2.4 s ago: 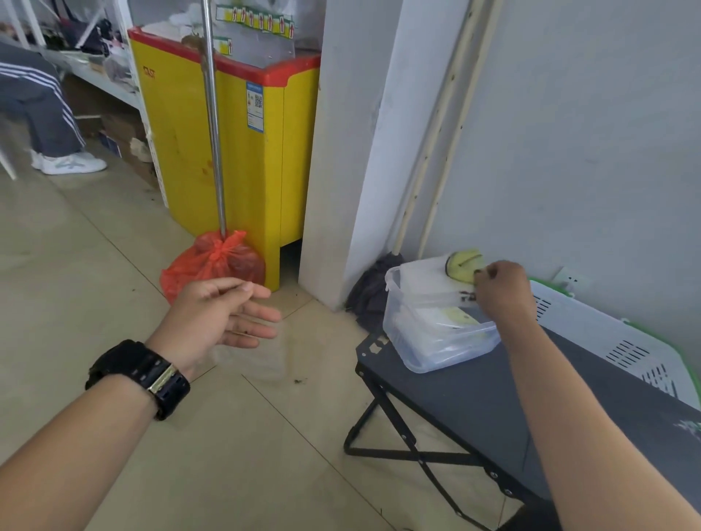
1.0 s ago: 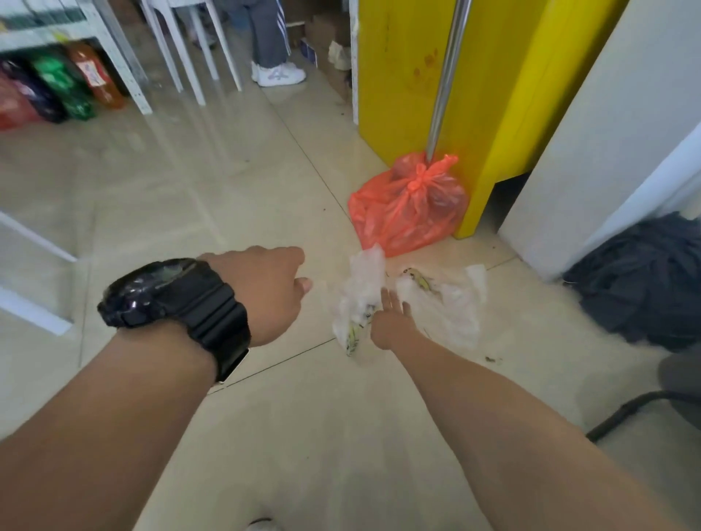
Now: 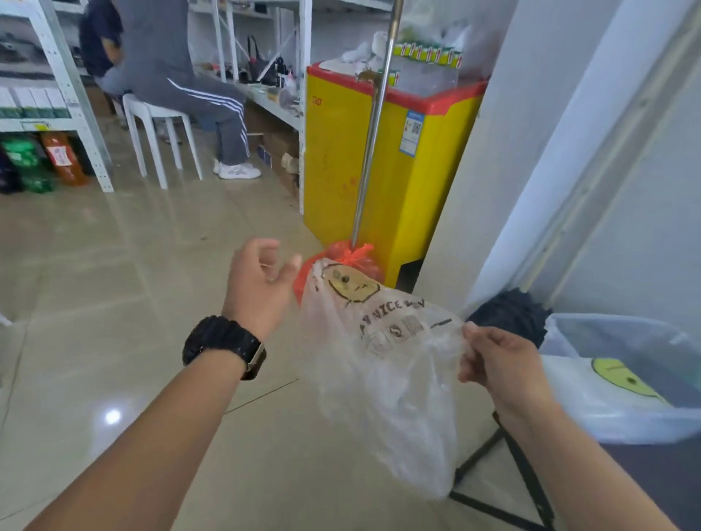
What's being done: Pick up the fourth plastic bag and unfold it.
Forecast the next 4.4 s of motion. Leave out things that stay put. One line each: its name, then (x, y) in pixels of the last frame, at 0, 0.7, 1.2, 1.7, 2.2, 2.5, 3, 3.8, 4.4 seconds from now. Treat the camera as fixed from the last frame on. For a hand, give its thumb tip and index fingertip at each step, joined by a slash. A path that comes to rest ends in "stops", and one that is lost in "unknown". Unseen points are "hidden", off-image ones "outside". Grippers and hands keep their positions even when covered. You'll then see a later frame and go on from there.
translucent smiley-face plastic bag: (381, 367) (391, 351) (366, 326) (386, 290) (383, 379) (391, 365) (341, 336) (417, 376) (445, 338)
left hand: (297, 257)/(283, 256) (327, 288)/(337, 292) (319, 272)/(332, 273) (312, 284)/(315, 266) (332, 284)/(341, 287) (341, 281)/(353, 276) (245, 242)/(259, 247) (371, 339)/(368, 332) (458, 391)/(442, 339)
right hand: (467, 327)/(456, 344) (511, 285)/(510, 323) (439, 323)/(465, 306) (433, 323)/(429, 327) (424, 364)/(421, 370) (459, 365)/(434, 351) (502, 357)/(511, 369) (477, 292)/(472, 291) (496, 288)/(480, 283)

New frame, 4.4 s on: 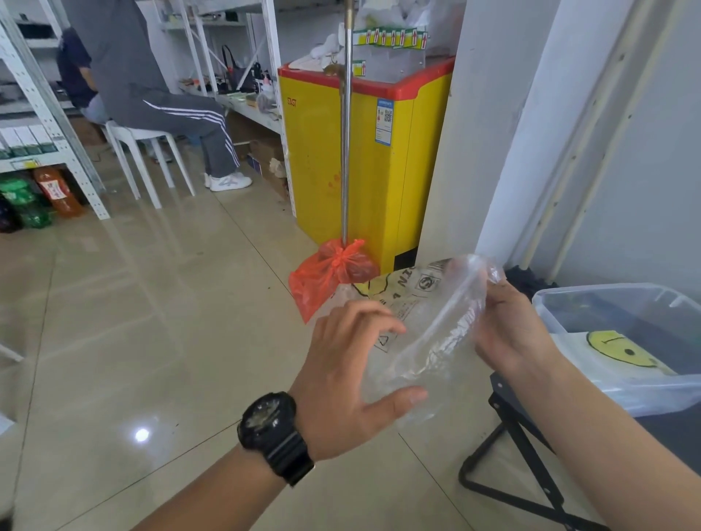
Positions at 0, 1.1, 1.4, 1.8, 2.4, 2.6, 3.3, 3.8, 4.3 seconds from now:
translucent smiley-face plastic bag: (422, 328) (408, 360) (413, 344) (398, 346) (326, 370) (321, 361) (349, 309) (361, 329) (359, 282)
left hand: (421, 385)/(405, 332) (333, 323)/(343, 316) (295, 338)/(267, 358) (265, 316)/(245, 311) (290, 276)/(296, 274) (271, 266)/(275, 261) (288, 283)/(293, 285) (290, 302)/(293, 288) (288, 293)/(286, 276)
right hand: (467, 272)/(452, 268) (452, 278)/(455, 291) (500, 264)/(504, 274) (485, 257)/(481, 268) (409, 309)/(405, 319) (430, 291)/(426, 304) (415, 300)/(414, 298) (433, 297)/(428, 301) (461, 293)/(453, 297)

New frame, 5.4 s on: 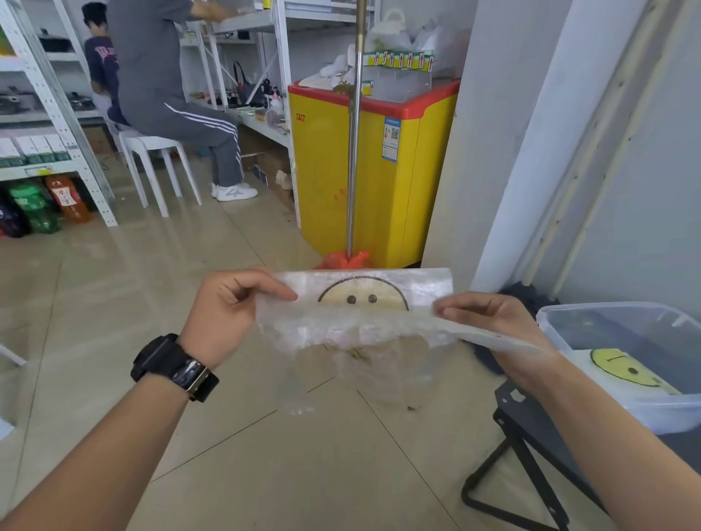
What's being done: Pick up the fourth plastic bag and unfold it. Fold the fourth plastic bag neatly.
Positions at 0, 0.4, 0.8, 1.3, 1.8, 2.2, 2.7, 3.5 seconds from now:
translucent smiley-face plastic bag: (367, 323) (382, 361) (395, 396) (396, 395) (386, 407) (387, 406) (359, 379) (386, 350)
left hand: (271, 301)/(292, 301) (290, 299)/(293, 300) (336, 340)/(339, 345) (367, 330)/(371, 307) (375, 337)/(374, 301) (363, 324)/(345, 340) (337, 294)/(320, 315) (369, 327)/(376, 321)
right hand: (444, 314)/(437, 307) (455, 313)/(451, 303) (434, 323)/(429, 315) (400, 336)/(410, 311) (376, 362)/(380, 353) (386, 350)/(389, 355) (388, 365)/(396, 375) (403, 329)/(397, 326)

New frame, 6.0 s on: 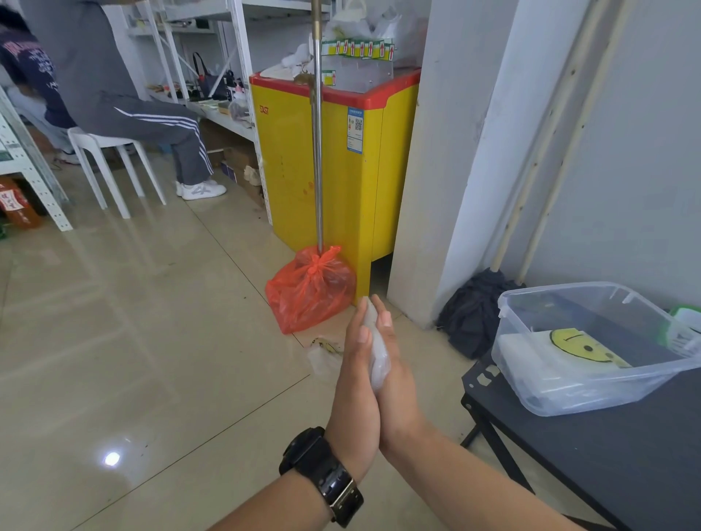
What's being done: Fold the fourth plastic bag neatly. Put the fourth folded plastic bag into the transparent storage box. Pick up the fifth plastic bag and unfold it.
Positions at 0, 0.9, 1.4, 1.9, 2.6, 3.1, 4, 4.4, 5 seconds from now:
translucent smiley-face plastic bag: hidden hidden hidden (360, 338) (595, 317) (571, 349) stops
translucent smiley-face plastic bag: (325, 359) (325, 359) (325, 359) (325, 359) (325, 359) (325, 359) (325, 359) (301, 277) (342, 339)

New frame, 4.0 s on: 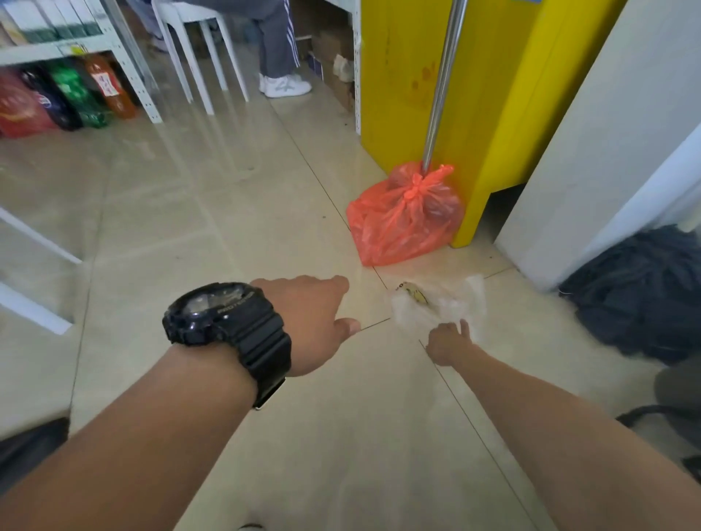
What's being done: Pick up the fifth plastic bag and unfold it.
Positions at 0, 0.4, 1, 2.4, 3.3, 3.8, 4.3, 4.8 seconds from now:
translucent smiley-face plastic bag: (438, 307) (478, 201) (626, 385) (682, 456) (574, 474) (686, 447) outside (423, 484)
left hand: (358, 312)/(341, 286) (339, 227)/(297, 212) (515, 281)/(503, 249) (498, 313)/(474, 267) (443, 258)/(446, 247) (519, 322)/(474, 303) (393, 340)/(378, 357) (420, 418)/(396, 342)
right hand: (438, 343)/(438, 339) (560, 124)/(573, 86) outside outside (681, 369)/(684, 327) outside outside (570, 368)/(577, 348)

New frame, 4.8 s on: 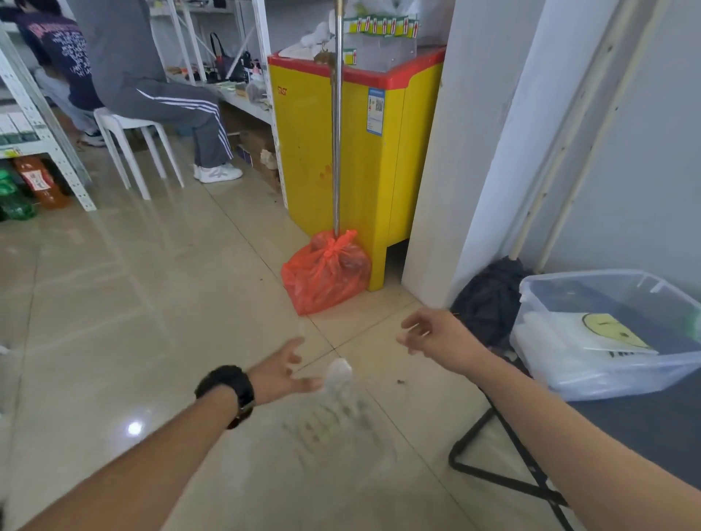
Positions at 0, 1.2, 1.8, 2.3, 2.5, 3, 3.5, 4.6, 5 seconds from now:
translucent smiley-face plastic bag: (329, 432) (340, 384) (359, 339) (406, 328) (387, 324) (379, 328) (363, 328) (350, 348) (366, 362)
left hand: (322, 390)/(309, 352) (296, 368)/(306, 367) (288, 352)/(285, 322) (295, 365)/(299, 321) (294, 354)/(298, 343) (247, 319)/(241, 317) (213, 285)/(215, 281) (266, 282)/(267, 279) (321, 300)/(312, 269)
right hand: (395, 339)/(404, 331) (447, 393)/(395, 327) (426, 308)/(426, 300) (461, 280)/(458, 278) (470, 278)/(467, 278) (477, 277)/(478, 279) (469, 274)/(470, 272) (427, 284)/(425, 287) (383, 299)/(387, 305)

